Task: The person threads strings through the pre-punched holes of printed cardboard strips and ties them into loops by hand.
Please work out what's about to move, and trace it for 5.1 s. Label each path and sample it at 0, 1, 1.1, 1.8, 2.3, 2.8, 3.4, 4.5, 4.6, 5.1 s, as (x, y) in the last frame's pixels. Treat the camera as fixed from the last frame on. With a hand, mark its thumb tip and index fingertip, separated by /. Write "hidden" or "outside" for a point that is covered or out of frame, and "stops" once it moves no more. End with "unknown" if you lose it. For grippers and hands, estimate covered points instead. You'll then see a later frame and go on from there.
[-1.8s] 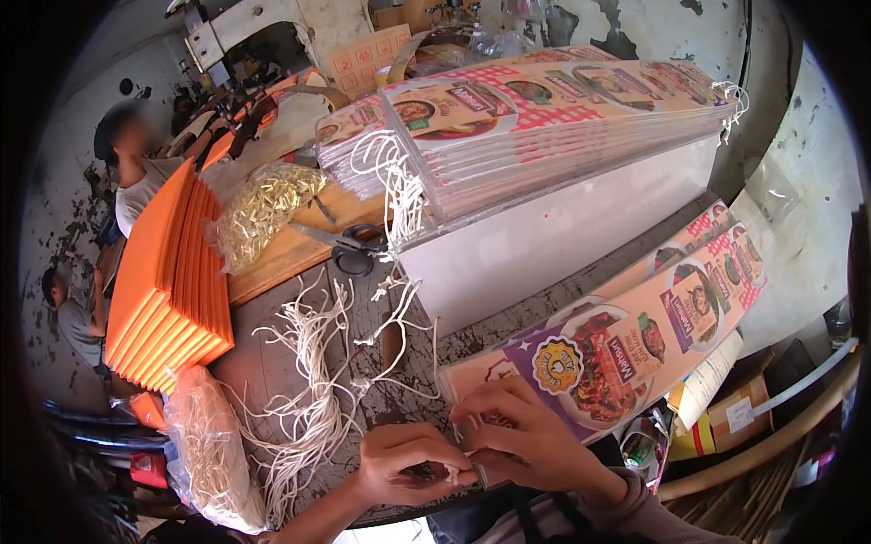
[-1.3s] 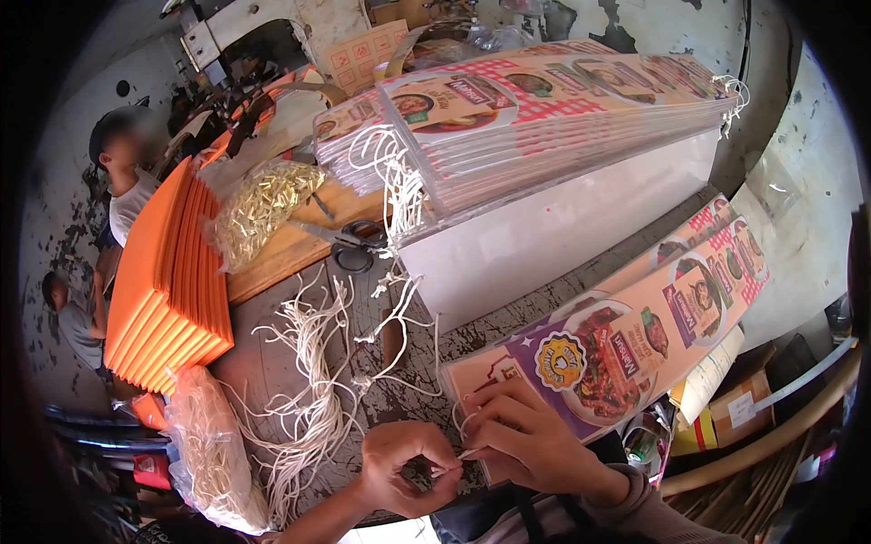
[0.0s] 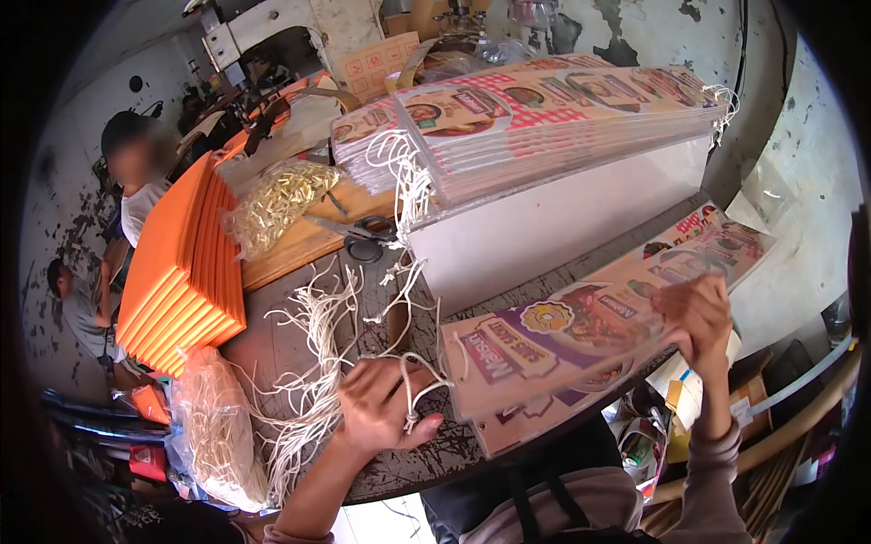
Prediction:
printed cardboard strip: (612, 321) (609, 318) (610, 320) (611, 305) (571, 235) stops
white string: (422, 384) (432, 423) (429, 421) (386, 388) (419, 341) (416, 337) (431, 338) stops
white string: hidden hidden hidden hidden hidden hidden hidden (437, 433) (496, 432) (578, 420)
left hand: (445, 413)/(425, 374) (422, 400)/(440, 383) (421, 405)/(441, 383) (331, 371)/(379, 335) (356, 327)/(392, 306) (424, 361)/(408, 326) (427, 370)/(419, 332) (413, 444)/(423, 442) (453, 453)/(469, 454) (456, 425)/(462, 416)
right hand: (655, 346)/(663, 305) (651, 360)/(661, 336) (636, 372)/(636, 333) (640, 348)/(645, 310) (597, 186)/(600, 172) (598, 216)/(598, 191) (590, 388)/(581, 362) (478, 485)/(467, 439) (481, 477)/(462, 428) (749, 348)/(748, 356)

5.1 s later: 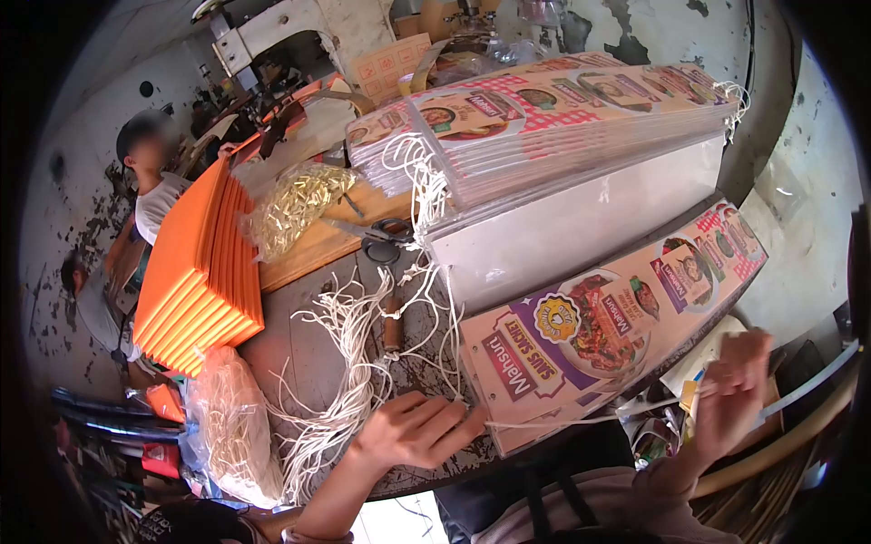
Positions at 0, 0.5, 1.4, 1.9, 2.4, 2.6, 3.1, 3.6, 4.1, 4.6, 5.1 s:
printed cardboard strip: (619, 318) (619, 318) (591, 328) (582, 330) (571, 327) (571, 324) (587, 325) (587, 325) (587, 325) (587, 325) (591, 311)
white string: (592, 419) (583, 393) (499, 413) (488, 409) (471, 410) (475, 414) (533, 405) (593, 389) (551, 383) (448, 410) (436, 392)
left hand: (472, 423)/(478, 415) (457, 396)/(458, 398) (462, 420)/(478, 412) (460, 415)/(476, 409) (461, 418)/(475, 411) (462, 422)/(475, 413) (446, 432)/(442, 428) (432, 423)/(429, 418) (435, 429)/(431, 423) (394, 412)/(387, 416) (302, 354)/(297, 361)
right hand: (760, 349)/(760, 357) (628, 367)/(625, 359) (526, 421)/(513, 405) (520, 412)/(505, 397) (493, 427)/(490, 406) (489, 428)/(488, 406) (596, 395)/(592, 383) (773, 289)/(759, 323) (746, 236)/(733, 249) (481, 338)/(471, 332) (479, 332)/(473, 324)

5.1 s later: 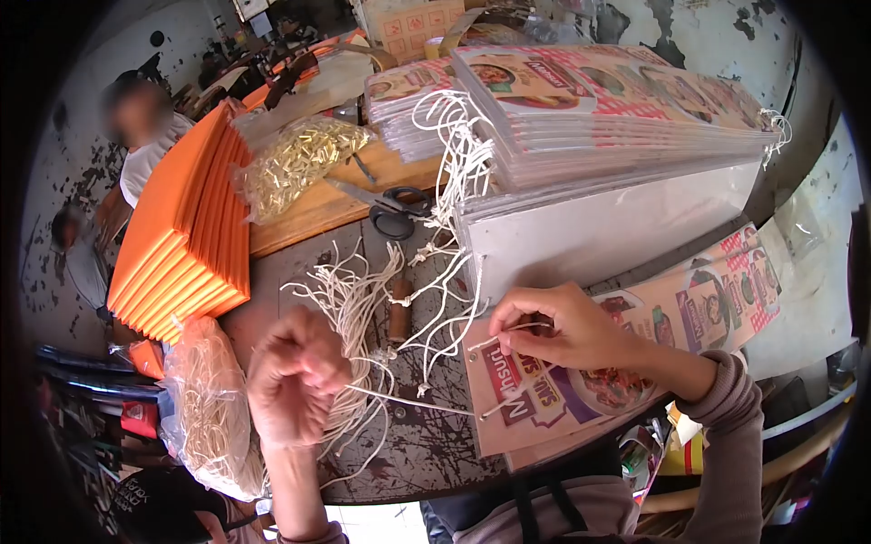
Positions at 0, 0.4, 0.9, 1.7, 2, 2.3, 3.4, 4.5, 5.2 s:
white string: (456, 409) (489, 407) (489, 405) (449, 416) (402, 407) (410, 405) (454, 403) (466, 410) (479, 433)
left hand: (293, 354)/(287, 362) (444, 407)/(444, 385) (449, 367)/(428, 319) (413, 368)/(404, 367) (305, 330)/(304, 339) (353, 369)/(353, 374) (399, 538)/(349, 429) (397, 532)/(386, 442) (336, 535)/(359, 468)
right hand: (506, 338)/(499, 327) (499, 358)/(499, 349) (502, 367)/(490, 352) (523, 352)/(487, 325) (525, 345)/(498, 321) (524, 340)/(495, 314) (520, 435)/(500, 395) (475, 457)/(480, 439) (498, 458)/(507, 434)

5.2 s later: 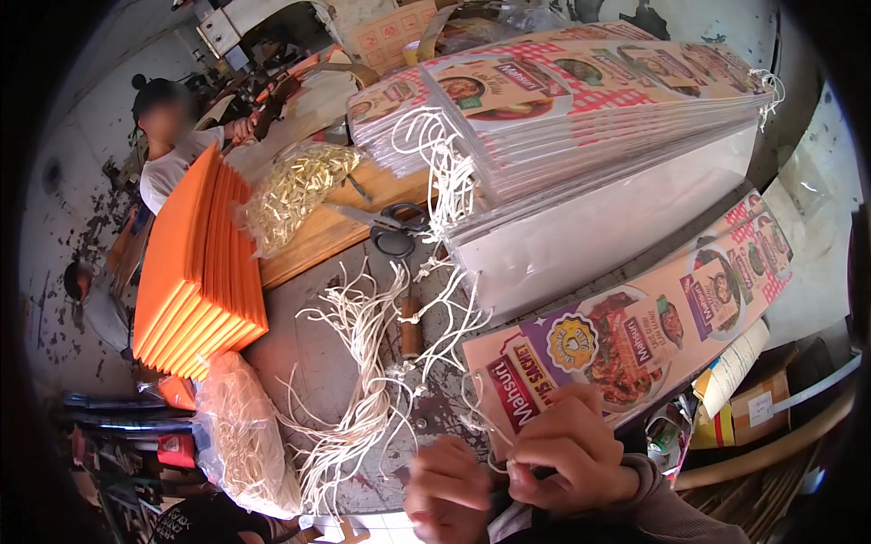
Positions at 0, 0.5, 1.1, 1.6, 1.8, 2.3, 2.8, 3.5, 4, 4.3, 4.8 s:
printed cardboard strip: (642, 333) (642, 333) (641, 343) (646, 336) (639, 335) (639, 336) (642, 341) (639, 340) (640, 341) (644, 340) (659, 352)
white string: (487, 442) (461, 455) (474, 443) (468, 435) (458, 439) (486, 442) (478, 444) (477, 438) (472, 454) (473, 458) (466, 443)
left hand: (367, 543)/(380, 482) (456, 474)/(475, 454) (471, 450)/(470, 442) (459, 452)/(462, 439) (441, 451)/(450, 439) (473, 450)/(455, 436) (478, 446)/(462, 448) (478, 450)/(457, 444) (475, 466)/(452, 465) (447, 487)/(432, 484) (385, 475)/(340, 476)
right hand: (507, 464)/(511, 443) (488, 520)/(477, 530) (486, 444)/(480, 437) (478, 449)/(475, 422) (469, 458)/(453, 434) (494, 458)/(490, 441) (488, 453)/(480, 441) (497, 434)/(479, 428) (499, 437)/(483, 435) (504, 438)/(478, 442) (581, 436)/(570, 434)

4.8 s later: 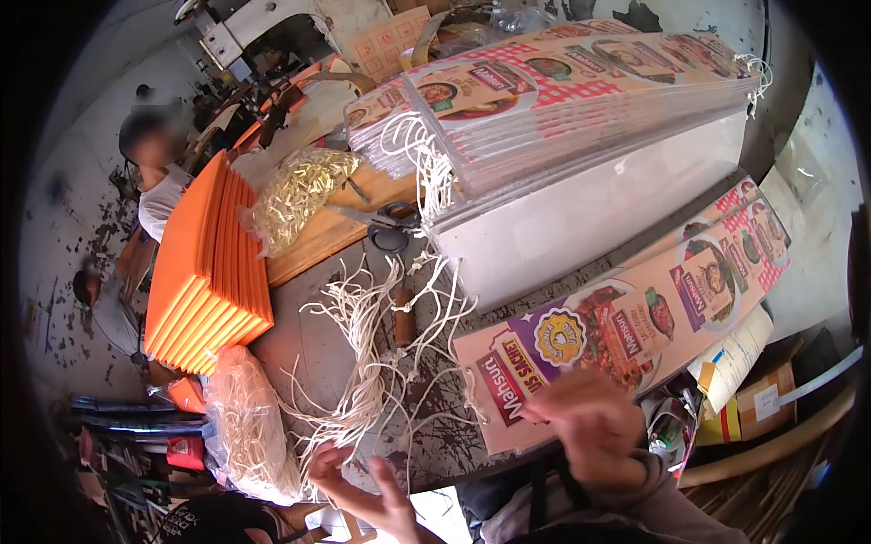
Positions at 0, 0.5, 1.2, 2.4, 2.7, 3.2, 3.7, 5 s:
printed cardboard strip: (631, 328) (630, 325) (631, 234) (599, 222) stops
white string: (442, 415) (460, 414) (455, 313) (439, 338) stops
white string: hidden hidden hidden (456, 459) (447, 482) (410, 449) (438, 451) (595, 411)
bundle of white strings: (361, 374) (361, 374) (361, 374) (361, 374) (361, 374) (370, 396) (369, 388) (330, 369)
left hand: (374, 454)/(334, 456) (476, 454)/(480, 445) (503, 379)/(456, 343) (510, 490)/(503, 486) (442, 485)/(416, 463) (382, 428)/(360, 391) (365, 422)/(350, 382) (507, 445)/(494, 434)
right hand: (557, 413)/(542, 408) (734, 342)/(720, 303) (733, 167)/(727, 142) (538, 514)/(496, 497) (528, 505)/(485, 482) (459, 508)/(436, 493) (516, 518)/(504, 513) (614, 407)/(604, 388)

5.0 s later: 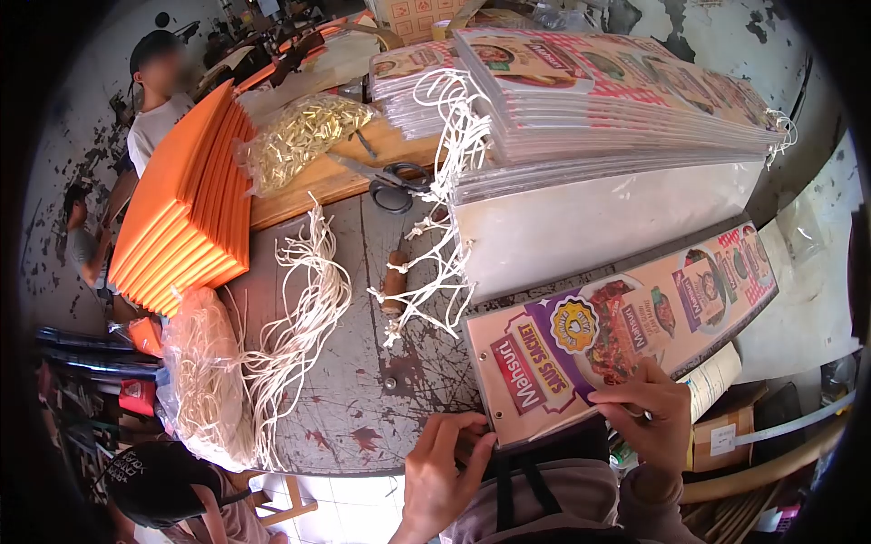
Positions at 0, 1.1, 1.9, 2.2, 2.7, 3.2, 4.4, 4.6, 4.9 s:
white string: (588, 412) (548, 409) (524, 419) (528, 417) (582, 416) (635, 391) (635, 399) stops
left hand: (490, 437)/(478, 423) (493, 429)/(497, 412) (494, 428)/(500, 410) (486, 430)/(492, 421) (464, 427)/(474, 423) (470, 426)/(478, 419) stops
right hand: (607, 411)/(601, 389) (583, 411)/(581, 397) (552, 431)/(544, 410) (545, 419)/(546, 393) (653, 424)/(665, 399) (768, 316)/(761, 321) (771, 327)/(764, 342) (771, 327)/(762, 343) (780, 326)/(774, 343)

